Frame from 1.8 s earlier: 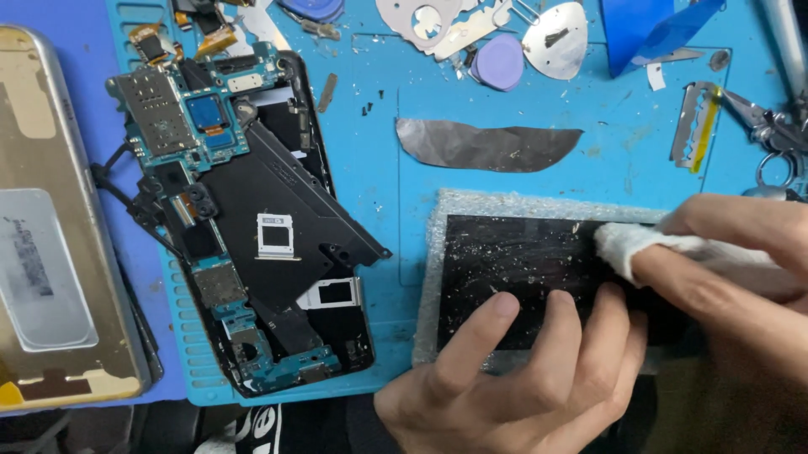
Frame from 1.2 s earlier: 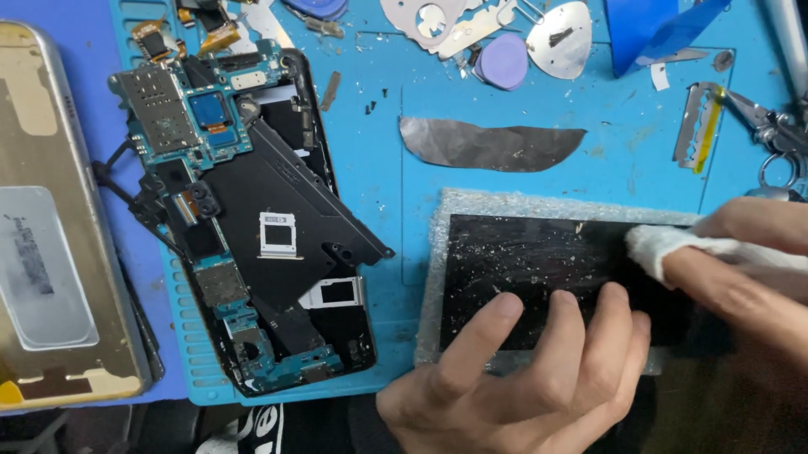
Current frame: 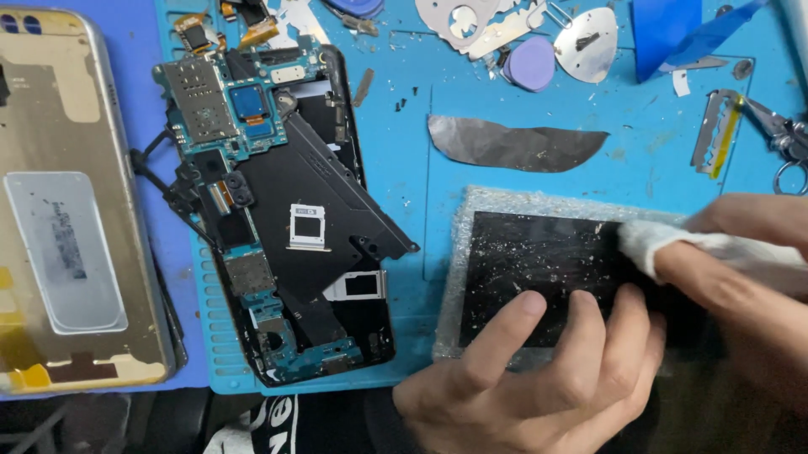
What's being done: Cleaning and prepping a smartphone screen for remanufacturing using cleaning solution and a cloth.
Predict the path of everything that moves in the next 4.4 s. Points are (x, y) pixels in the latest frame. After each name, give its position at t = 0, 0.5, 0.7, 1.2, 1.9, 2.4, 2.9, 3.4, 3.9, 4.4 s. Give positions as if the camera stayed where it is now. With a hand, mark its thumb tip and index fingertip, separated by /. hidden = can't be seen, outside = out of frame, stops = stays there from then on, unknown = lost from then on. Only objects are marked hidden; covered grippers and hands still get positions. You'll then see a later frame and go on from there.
white cleaning cloth: (665, 246) (671, 247) (654, 246) (644, 244) (644, 243) (664, 241) (655, 243) (608, 235) (582, 235) (609, 236)
left hand: (624, 337)/(645, 314) (627, 345)/(642, 324) (603, 327)/(626, 328) (595, 318)/(628, 332) (588, 323)/(624, 335) (608, 332)/(627, 334) (581, 322)/(622, 332) (589, 345)/(620, 327) (592, 342)/(619, 325) (580, 333)/(611, 329)
right hand: (656, 292)/(635, 254) (668, 311)/(644, 254) (655, 317)/(627, 262) (636, 277)/(609, 256) (635, 310)/(613, 263) (666, 297)/(657, 259) (661, 324)/(631, 256) (641, 304)/(601, 259) (626, 294)/(579, 252) (647, 316)/(603, 260)

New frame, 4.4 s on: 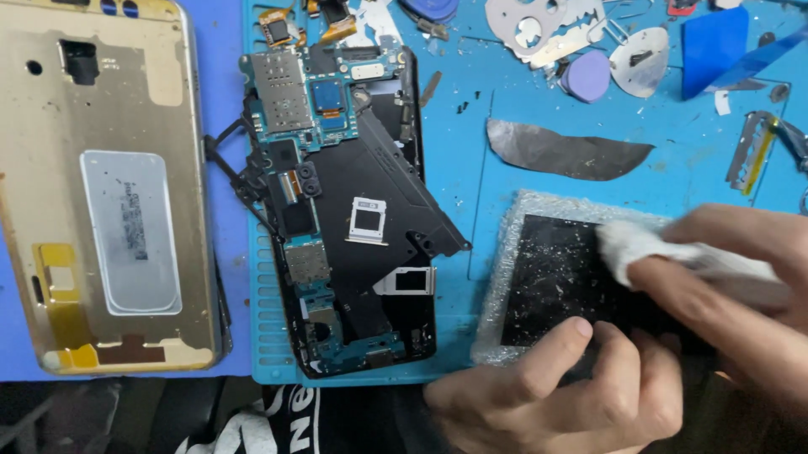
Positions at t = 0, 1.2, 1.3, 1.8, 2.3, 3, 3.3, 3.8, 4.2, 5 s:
white cleaning cloth: (641, 250) (621, 250) (673, 257) (642, 253) (655, 258) (626, 246) (624, 251) (596, 243) (645, 252) (640, 242)
right hand: (674, 328)/(636, 272) (638, 313)/(614, 274) (697, 340)/(662, 278) (636, 308)/(628, 264) (676, 366)/(633, 270) (651, 322)/(620, 259) (647, 322)/(623, 269) (614, 319)/(590, 264) (658, 337)/(628, 267) (657, 333)/(631, 270)

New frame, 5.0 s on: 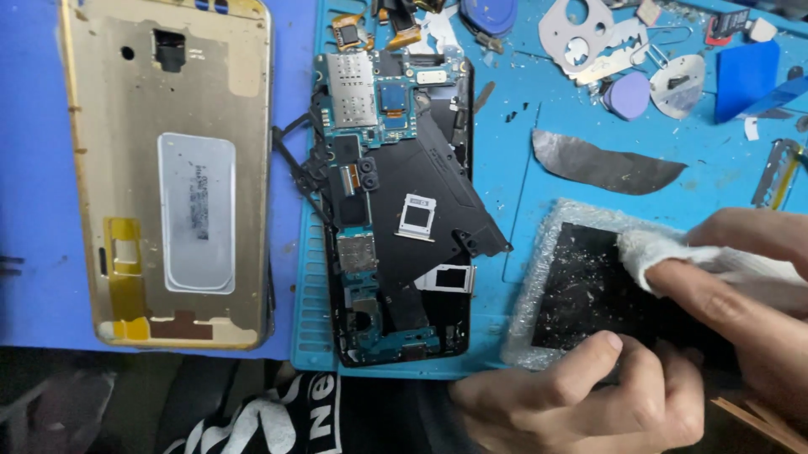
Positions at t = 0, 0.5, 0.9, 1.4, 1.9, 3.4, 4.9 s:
white cleaning cloth: (660, 255) (650, 260) (604, 255) (612, 255) (616, 254) (634, 263) (614, 247)
left hand: (639, 337)/(675, 349) (627, 348)/(661, 345) (655, 362)/(674, 338) (653, 349)/(673, 338) (655, 364)/(686, 340) (590, 372)/(613, 366) (583, 377)/(607, 368)
right hand: (675, 342)/(652, 280) (655, 324)/(630, 273) (627, 326)/(592, 276) (619, 320)/(607, 271) (636, 329)/(604, 273) (638, 316)/(623, 280) (612, 270)/(627, 271)

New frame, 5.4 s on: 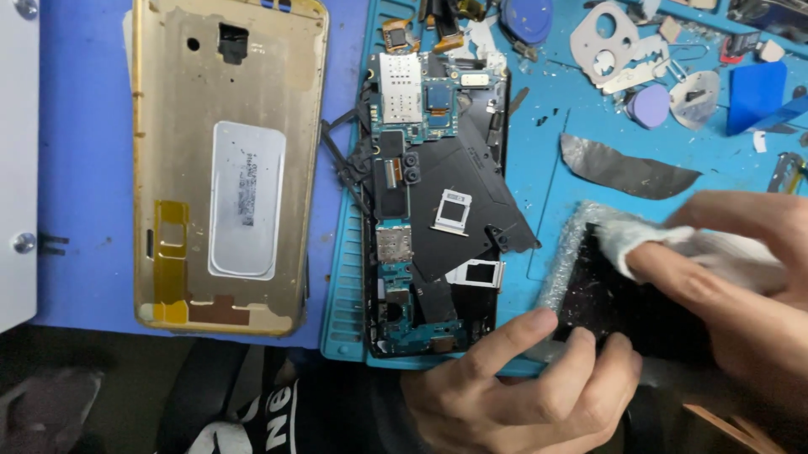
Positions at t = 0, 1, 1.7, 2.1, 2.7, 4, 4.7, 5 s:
white cleaning cloth: (639, 240) (648, 241) (635, 239) (608, 235) (618, 255) (626, 252) (645, 263) (632, 259)
left hand: (606, 356)/(629, 351) (601, 364)/(623, 354) (605, 356)/(630, 349) (603, 366)/(627, 353) (602, 367)/(621, 356) (616, 373)/(631, 358) (627, 375)/(630, 367) (618, 373)/(632, 368)
right hand: (646, 286)/(619, 249) (651, 294)/(634, 251) (639, 284)/(613, 258) (613, 281)/(600, 251) (616, 296)/(611, 276) (637, 299)/(616, 271) (641, 301)/(620, 283) (644, 303)/(629, 273)

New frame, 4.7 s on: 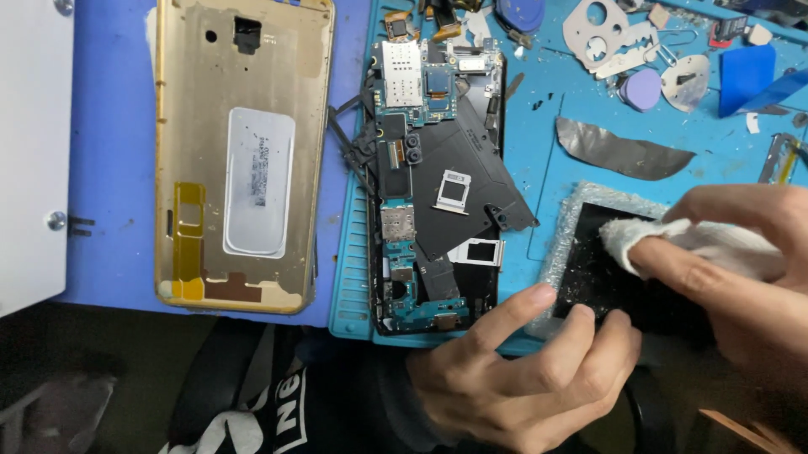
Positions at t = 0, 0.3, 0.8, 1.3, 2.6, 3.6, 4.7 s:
white cleaning cloth: (644, 236) (631, 233) (639, 239) (634, 234) (627, 244) (640, 242) (601, 246)
left hand: (627, 337)/(630, 330) (618, 336)/(632, 331) (622, 335)/(630, 332) (619, 330)/(628, 327) (612, 335)/(629, 327) (624, 337)/(633, 334) (610, 336)/(629, 326)
right hand: (641, 273)/(620, 255) (644, 275)/(628, 246) (645, 269)/(626, 253) (647, 282)/(635, 246) (644, 285)/(624, 258) (661, 288)/(633, 260) (640, 296)/(599, 266)

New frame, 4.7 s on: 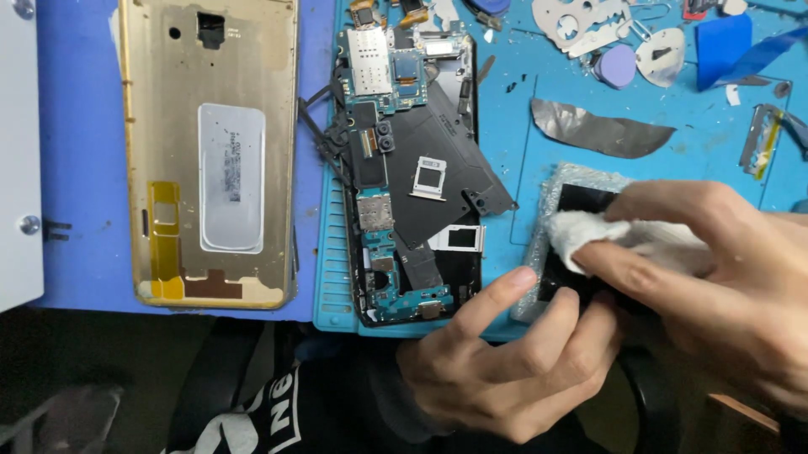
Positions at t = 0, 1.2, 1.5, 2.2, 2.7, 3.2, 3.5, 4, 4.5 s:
white cleaning cloth: (590, 233) (594, 237) (609, 238) (603, 235) (604, 236) (613, 236) (596, 238) stops
right hand: (631, 281)/(588, 253) (635, 285)/(598, 262) (617, 282)/(600, 250) (617, 270)/(592, 251) (605, 272)/(595, 254) (626, 276)/(605, 253) (613, 288)/(594, 251) (613, 269)/(591, 251) (597, 276)/(583, 256)

